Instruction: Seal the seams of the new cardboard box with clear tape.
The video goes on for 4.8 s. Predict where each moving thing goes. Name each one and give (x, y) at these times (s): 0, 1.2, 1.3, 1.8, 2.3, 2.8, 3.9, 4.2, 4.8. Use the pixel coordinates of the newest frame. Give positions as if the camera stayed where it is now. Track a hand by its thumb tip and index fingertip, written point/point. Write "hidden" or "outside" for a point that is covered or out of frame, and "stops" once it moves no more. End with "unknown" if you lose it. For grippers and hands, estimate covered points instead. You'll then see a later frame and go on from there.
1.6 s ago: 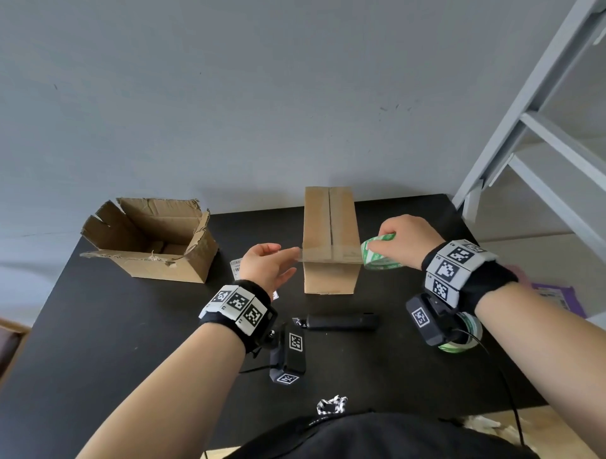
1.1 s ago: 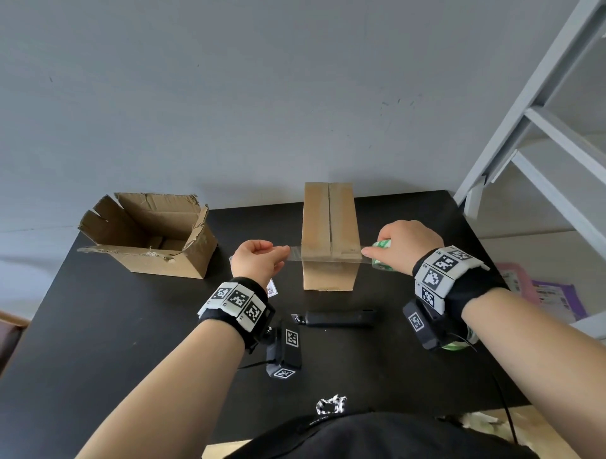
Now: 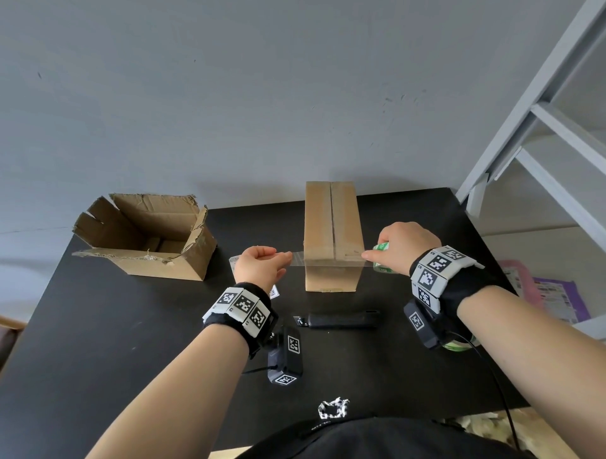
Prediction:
closed cardboard box: (333, 235) (333, 235) (333, 235) (333, 235) (333, 233) (333, 232) (315, 229) stops
clear tape roll with green core: (384, 257) (391, 265) (391, 265) (391, 265) (390, 267) (387, 265) (335, 297) stops
left hand: (289, 252)/(274, 251) (303, 257)/(297, 257) (304, 259)/(296, 259) (292, 263)/(300, 259) (336, 272)/(332, 238) (346, 279)/(346, 243) (307, 276)/(308, 248) (320, 269)/(307, 257) (316, 267)/(300, 255)
right hand: (359, 250)/(378, 249) (361, 251)/(380, 256) (361, 252)/(380, 256) (360, 252)/(379, 257) (360, 253)/(378, 258) (364, 250)/(373, 257) (324, 272)/(333, 289) (320, 276)/(328, 290) (339, 268)/(338, 285)

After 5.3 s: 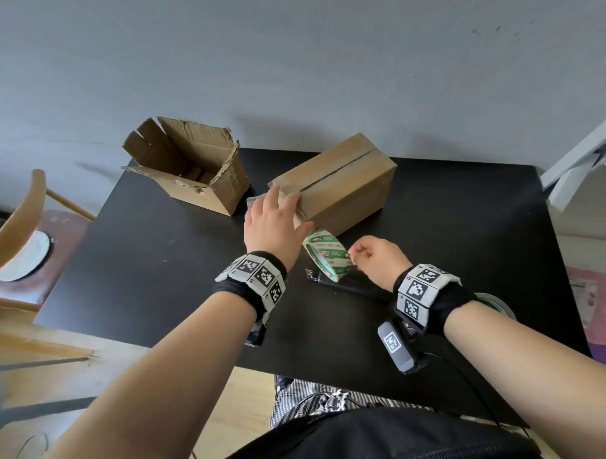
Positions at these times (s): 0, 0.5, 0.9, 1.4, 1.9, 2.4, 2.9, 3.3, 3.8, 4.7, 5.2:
clear tape roll with green core: (328, 255) (317, 258) (313, 259) (313, 264) (319, 263) (312, 269) (310, 273) (309, 284) (307, 284) (264, 258) (266, 266)
black utility knife: (352, 287) (351, 273) (370, 240) (339, 226) (336, 224) (339, 227) (358, 243) (354, 270) hidden hidden hidden
left hand: (309, 220)/(294, 191) (308, 232)/(286, 228) (299, 234)/(300, 236) (296, 233)/(301, 238) (296, 232)/(299, 238) (295, 234)/(296, 243) (306, 244)/(304, 243) (312, 263)/(310, 259) (316, 268)/(315, 259) (278, 266)/(281, 247) (260, 197)/(259, 182)
right hand: (353, 252)/(350, 254) (362, 279)/(358, 265) (369, 250)/(370, 242) (339, 229)/(341, 219) (336, 225)/(338, 214) (342, 228)/(344, 218) (362, 249)/(363, 238) (358, 280)/(365, 264) (318, 260)/(319, 255) (293, 232)/(304, 237) (288, 218)/(317, 196)

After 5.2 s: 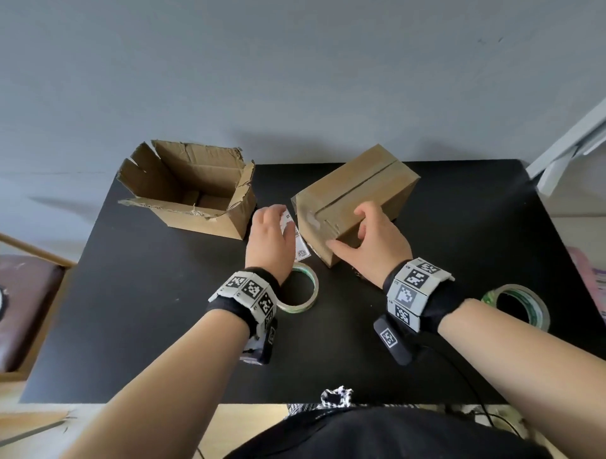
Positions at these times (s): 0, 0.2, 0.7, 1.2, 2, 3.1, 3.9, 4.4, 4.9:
closed cardboard box: (354, 199) (356, 199) (356, 205) (362, 206) (363, 207) (361, 203) (363, 205) (372, 204) (371, 202)
left hand: (290, 218)/(284, 202) (299, 192)/(297, 177) (302, 216)/(317, 202) (325, 233)/(333, 210) (342, 230)/(334, 215) (350, 236)/(359, 206) (340, 234)/(346, 197) (352, 231)/(359, 197) (341, 246)/(352, 221)
right hand: (329, 239)/(353, 211) (323, 248)/(343, 202) (383, 228)/(370, 202) (391, 240)/(386, 204) (390, 235)/(389, 207) (369, 245)/(368, 219) (388, 250)/(375, 220) (403, 239)/(389, 203) (356, 245)/(399, 193)

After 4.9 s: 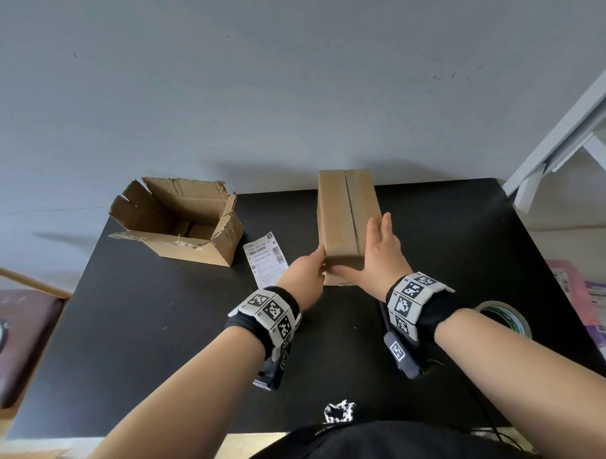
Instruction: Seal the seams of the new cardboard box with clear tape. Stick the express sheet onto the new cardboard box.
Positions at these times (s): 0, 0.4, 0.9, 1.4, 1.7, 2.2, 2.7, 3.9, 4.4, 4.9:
closed cardboard box: (347, 225) (347, 226) (313, 220) (322, 220) (332, 219) (329, 207) (338, 212) (342, 221) stops
printed express sheet: (266, 260) (266, 260) (266, 260) (266, 260) (266, 260) (266, 260) (266, 260) (268, 239) (261, 180) (311, 217)
left hand: (319, 269)/(329, 244) (325, 262)/(327, 241) (324, 250)/(276, 239) (325, 240)/(281, 198) (326, 254)/(324, 192) (306, 224)/(286, 210) (310, 229)/(311, 211) (257, 245)/(262, 227) (278, 181)/(288, 172) (324, 188)/(327, 175)
right hand: (332, 268)/(372, 216) (350, 261)/(376, 213) (342, 258)/(322, 235) (361, 243)/(355, 200) (358, 250)/(345, 172) (344, 202)/(361, 182) (351, 201)/(355, 204) (329, 218)/(343, 193) (310, 194)/(313, 185) (339, 177)/(335, 185)

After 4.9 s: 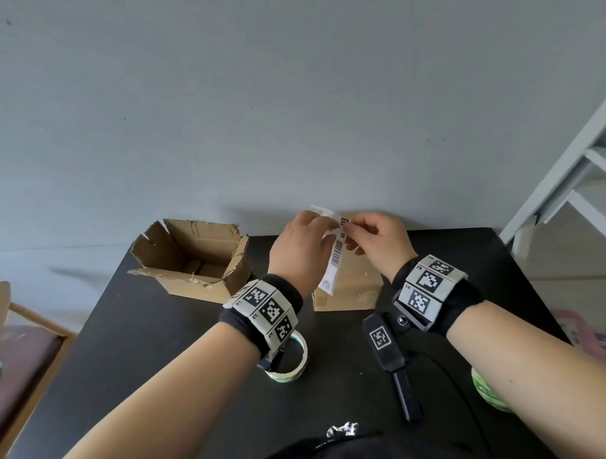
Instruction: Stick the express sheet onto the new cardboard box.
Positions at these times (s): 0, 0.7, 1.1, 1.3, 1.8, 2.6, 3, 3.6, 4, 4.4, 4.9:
printed express sheet: (332, 254) (349, 260) (351, 270) (352, 275) (347, 278) (347, 288) (337, 307) (298, 319) (279, 319) (296, 308) (315, 263)
white label backing paper: hidden hidden hidden hidden hidden hidden (351, 302) (343, 348) (349, 368) (346, 360) (346, 360)
left hand: (332, 232)/(335, 221) (348, 231)/(356, 235) (349, 231)/(359, 230) (349, 232)/(354, 230) (349, 235)/(352, 236) (344, 246)/(350, 251) (325, 273)/(333, 276) (269, 287)/(277, 291) (266, 289)/(275, 295) (283, 273)/(291, 278) (289, 243)/(301, 238)
right hand: (346, 223)/(342, 230) (361, 226)/(349, 235) (360, 230)/(353, 235) (358, 229)/(353, 236) (356, 235)/(348, 240) (353, 249)/(349, 257) (365, 275)/(367, 288) (383, 330)/(383, 335) (370, 331)/(369, 328) (297, 316)/(322, 315) (345, 263)/(343, 256)

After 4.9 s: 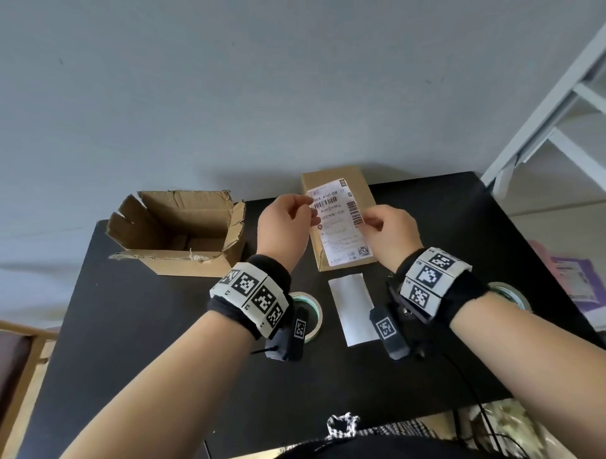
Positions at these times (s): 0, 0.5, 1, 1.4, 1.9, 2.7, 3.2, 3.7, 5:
printed express sheet: (338, 222) (345, 199) (344, 202) (343, 203) (345, 198) (343, 201) (343, 201) (339, 199) (339, 203)
left hand: (300, 204)/(312, 198) (328, 223)/(316, 198) (344, 237)/(326, 193) (344, 237)/(325, 191) (344, 237)/(326, 187) (344, 238)/(332, 196) (345, 238)/(331, 198) (344, 238)/(331, 198) (336, 200)/(325, 177)
right hand: (360, 220)/(355, 213) (360, 198)/(371, 191) (358, 200)/(368, 195) (358, 201)/(368, 195) (360, 201)/(369, 195) (358, 201)/(367, 196) (355, 203)/(366, 195) (340, 215)/(341, 199) (344, 194)/(343, 176)

